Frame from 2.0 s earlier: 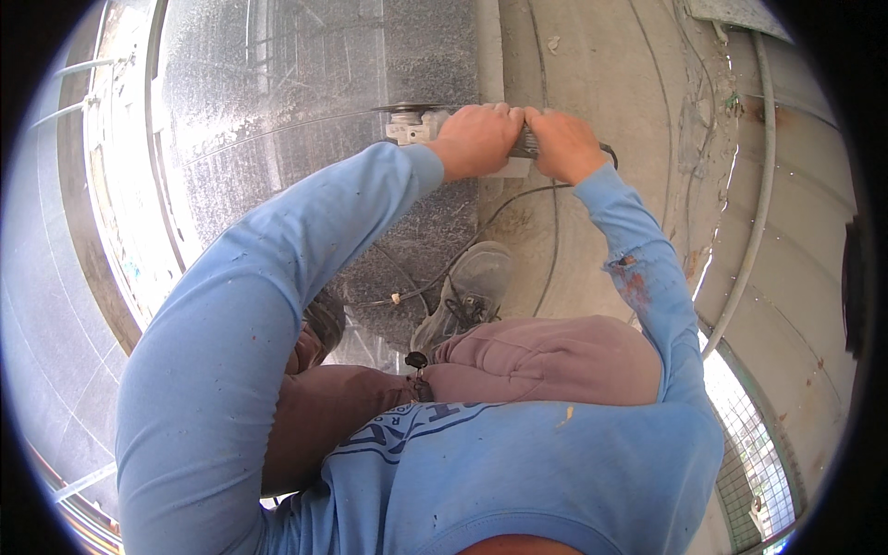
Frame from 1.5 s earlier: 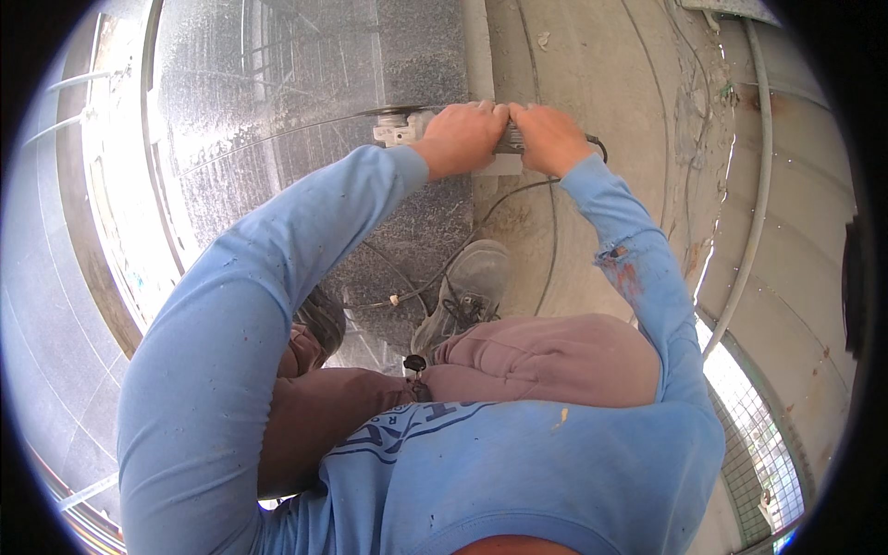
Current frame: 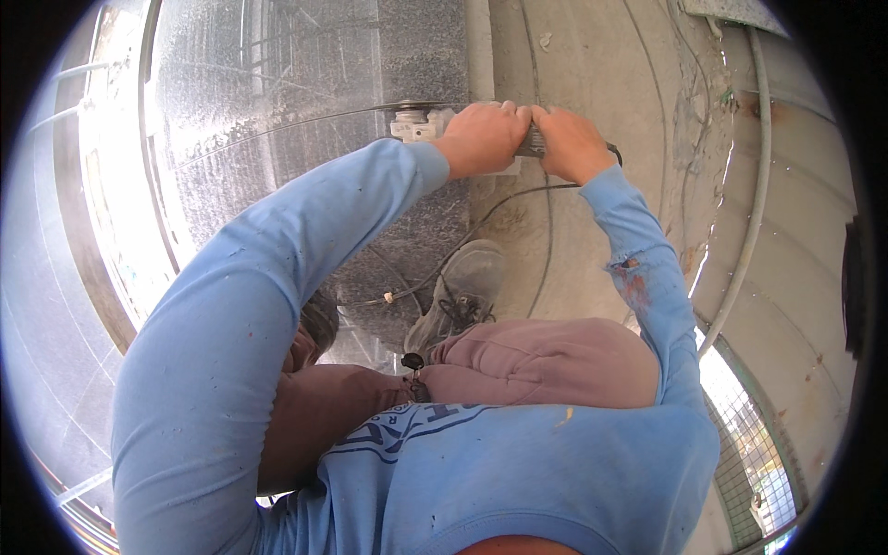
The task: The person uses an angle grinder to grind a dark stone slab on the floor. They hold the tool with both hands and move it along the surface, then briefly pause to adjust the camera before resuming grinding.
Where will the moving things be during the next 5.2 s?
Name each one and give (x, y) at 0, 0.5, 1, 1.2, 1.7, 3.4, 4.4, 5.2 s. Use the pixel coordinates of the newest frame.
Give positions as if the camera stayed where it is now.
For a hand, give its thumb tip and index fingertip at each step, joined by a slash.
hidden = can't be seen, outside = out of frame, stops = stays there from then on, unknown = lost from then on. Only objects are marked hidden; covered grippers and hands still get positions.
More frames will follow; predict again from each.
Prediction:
left hand: (506, 145)/(515, 123) (507, 145)/(516, 122) (487, 150)/(496, 120) (488, 150)/(496, 121) (512, 149)/(520, 124) (496, 157)/(503, 129) (515, 153)/(522, 127) (520, 158)/(529, 132)
right hand: (550, 148)/(541, 124) (551, 143)/(542, 123) (530, 139)/(520, 120) (531, 139)/(522, 121) (555, 144)/(545, 125) (537, 146)/(528, 129) (557, 145)/(547, 127) (564, 152)/(554, 133)

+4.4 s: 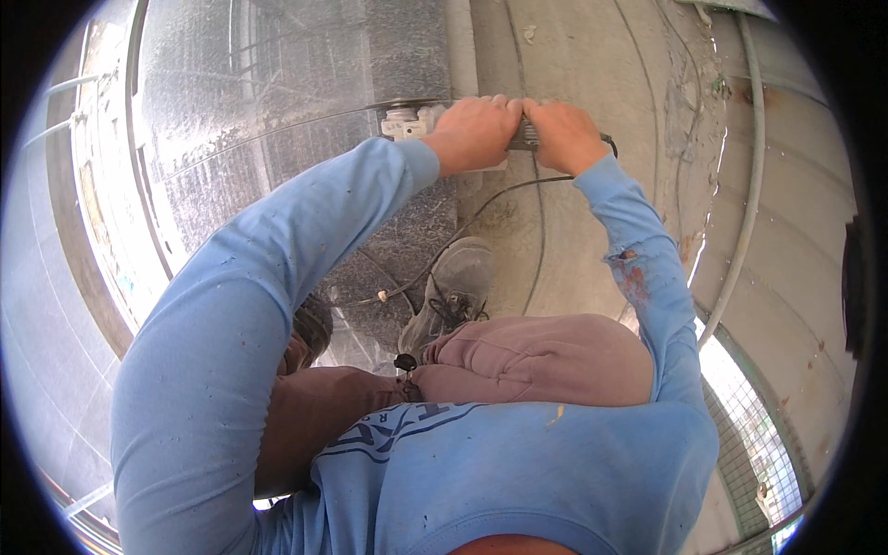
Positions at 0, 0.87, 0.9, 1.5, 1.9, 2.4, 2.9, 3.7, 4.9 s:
right hand: (544, 133)/(532, 115) (551, 140)/(540, 121) (551, 139)/(540, 120) (526, 134)/(514, 114) (551, 137)/(540, 116) (530, 133)/(519, 114) (553, 136)/(542, 117) (546, 135)/(535, 116) (534, 134)/(523, 115)

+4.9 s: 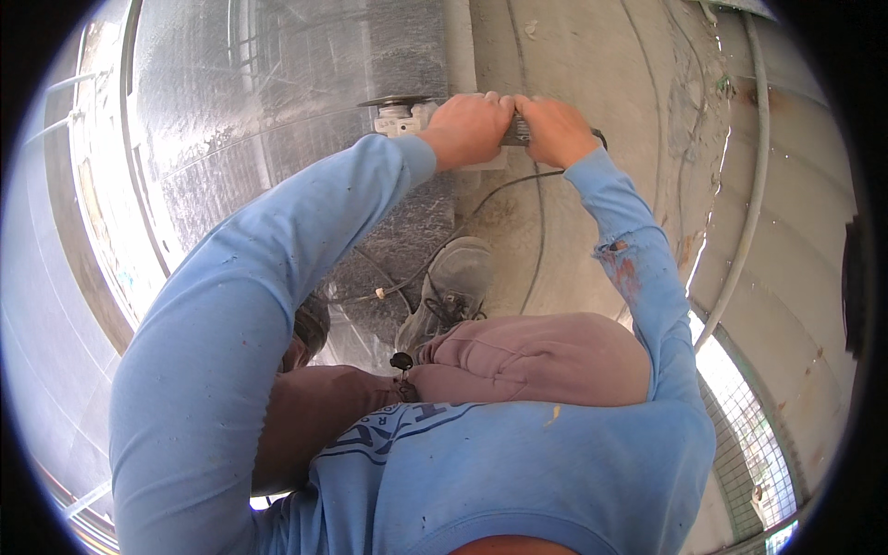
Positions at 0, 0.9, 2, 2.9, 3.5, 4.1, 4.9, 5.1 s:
corded angle grinder: (422, 117) (439, 116) (448, 116) (441, 116) (445, 115) (430, 116) (452, 115) (445, 116)
left hand: (491, 141)/(498, 113) (510, 140)/(519, 113) (519, 135)/(527, 115) (512, 137)/(521, 113) (515, 139)/(524, 113) (500, 139)/(509, 111) (521, 139)/(532, 115) (514, 141)/(524, 113)
right hand: (534, 131)/(523, 111) (556, 135)/(543, 113) (562, 135)/(553, 115) (554, 136)/(544, 114) (562, 138)/(548, 113) (546, 133)/(531, 110) (568, 138)/(556, 116) (557, 133)/(548, 115)

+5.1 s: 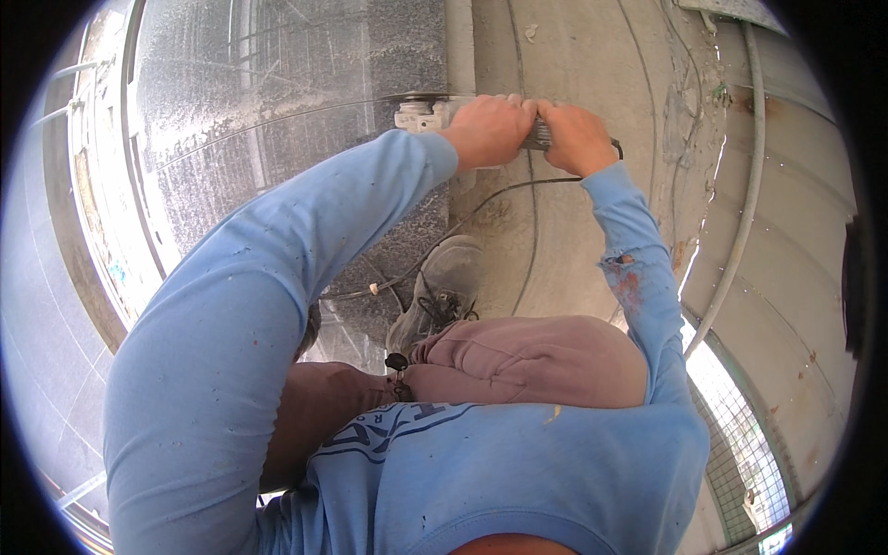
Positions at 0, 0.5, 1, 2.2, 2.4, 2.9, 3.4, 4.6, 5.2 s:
corded angle grinder: (443, 115) (432, 114) (449, 114) (464, 115) (465, 114) (443, 114) (456, 113) (474, 112) (475, 111)
left hand: (510, 141)/(521, 114) (499, 140)/(509, 114) (518, 139)/(529, 116) (530, 139)/(540, 117) (530, 138)/(539, 117) (511, 138)/(520, 113) (521, 139)/(531, 115) (541, 133)/(545, 118) (541, 133)/(547, 117)
right hand: (554, 135)/(544, 117) (544, 135)/(532, 114) (560, 139)/(551, 118) (576, 142)/(565, 119) (576, 142)/(566, 119) (555, 138)/(541, 113) (567, 141)/(553, 116) (576, 141)/(567, 119) (578, 144)/(567, 118)

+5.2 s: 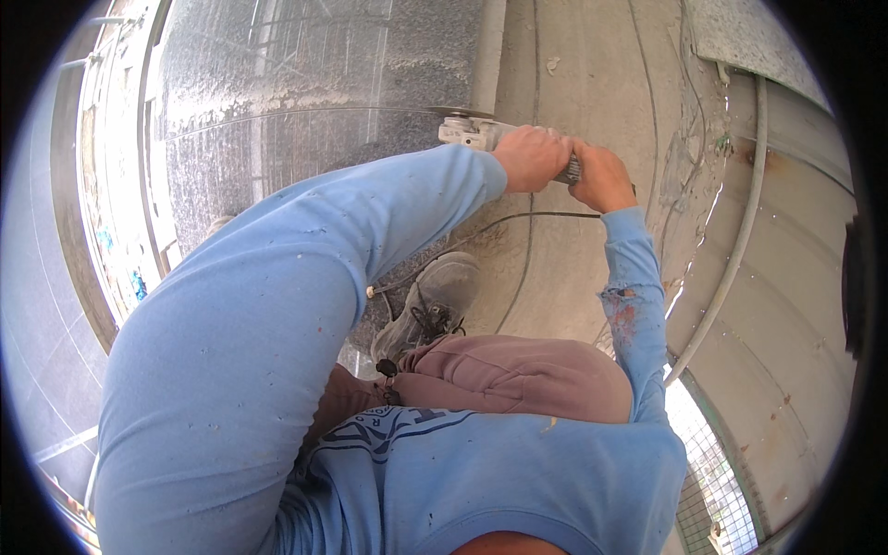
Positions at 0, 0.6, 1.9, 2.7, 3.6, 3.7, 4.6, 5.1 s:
corded angle grinder: (486, 135) (483, 134) (469, 132) (476, 132) (484, 134) (481, 132) (423, 117) (260, 136)
left hand: (546, 164)/(553, 150) (543, 163)/(549, 150) (526, 164)/(537, 145) (531, 165)/(541, 146) (543, 159)/(548, 148) (543, 159)/(547, 148) (488, 151)/(501, 138) (330, 172)/(337, 159)
right hand: (578, 178)/(572, 153) (578, 181)/(569, 152) (564, 174)/(558, 149) (568, 173)/(562, 151) (575, 176)/(567, 151) (574, 176)/(566, 151) (523, 170)/(523, 142) (351, 227)/(370, 183)

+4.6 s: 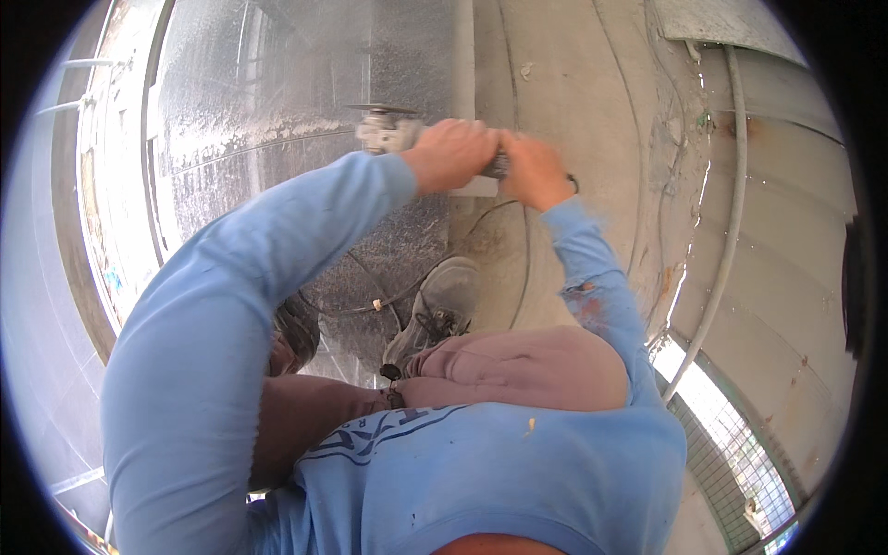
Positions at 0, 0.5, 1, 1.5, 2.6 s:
corded angle grinder: (404, 136) (256, 166) (265, 153) (246, 99) (198, 144)
left hand: (467, 159)/(477, 145) (323, 193)/(328, 181) (326, 185)/(321, 175) (239, 197)/(231, 155) (218, 141)/(230, 139)
right hand: (503, 173)/(499, 146) (347, 243)/(361, 201) (332, 234)/(345, 190) (278, 177)/(292, 154) (208, 215)/(225, 185)

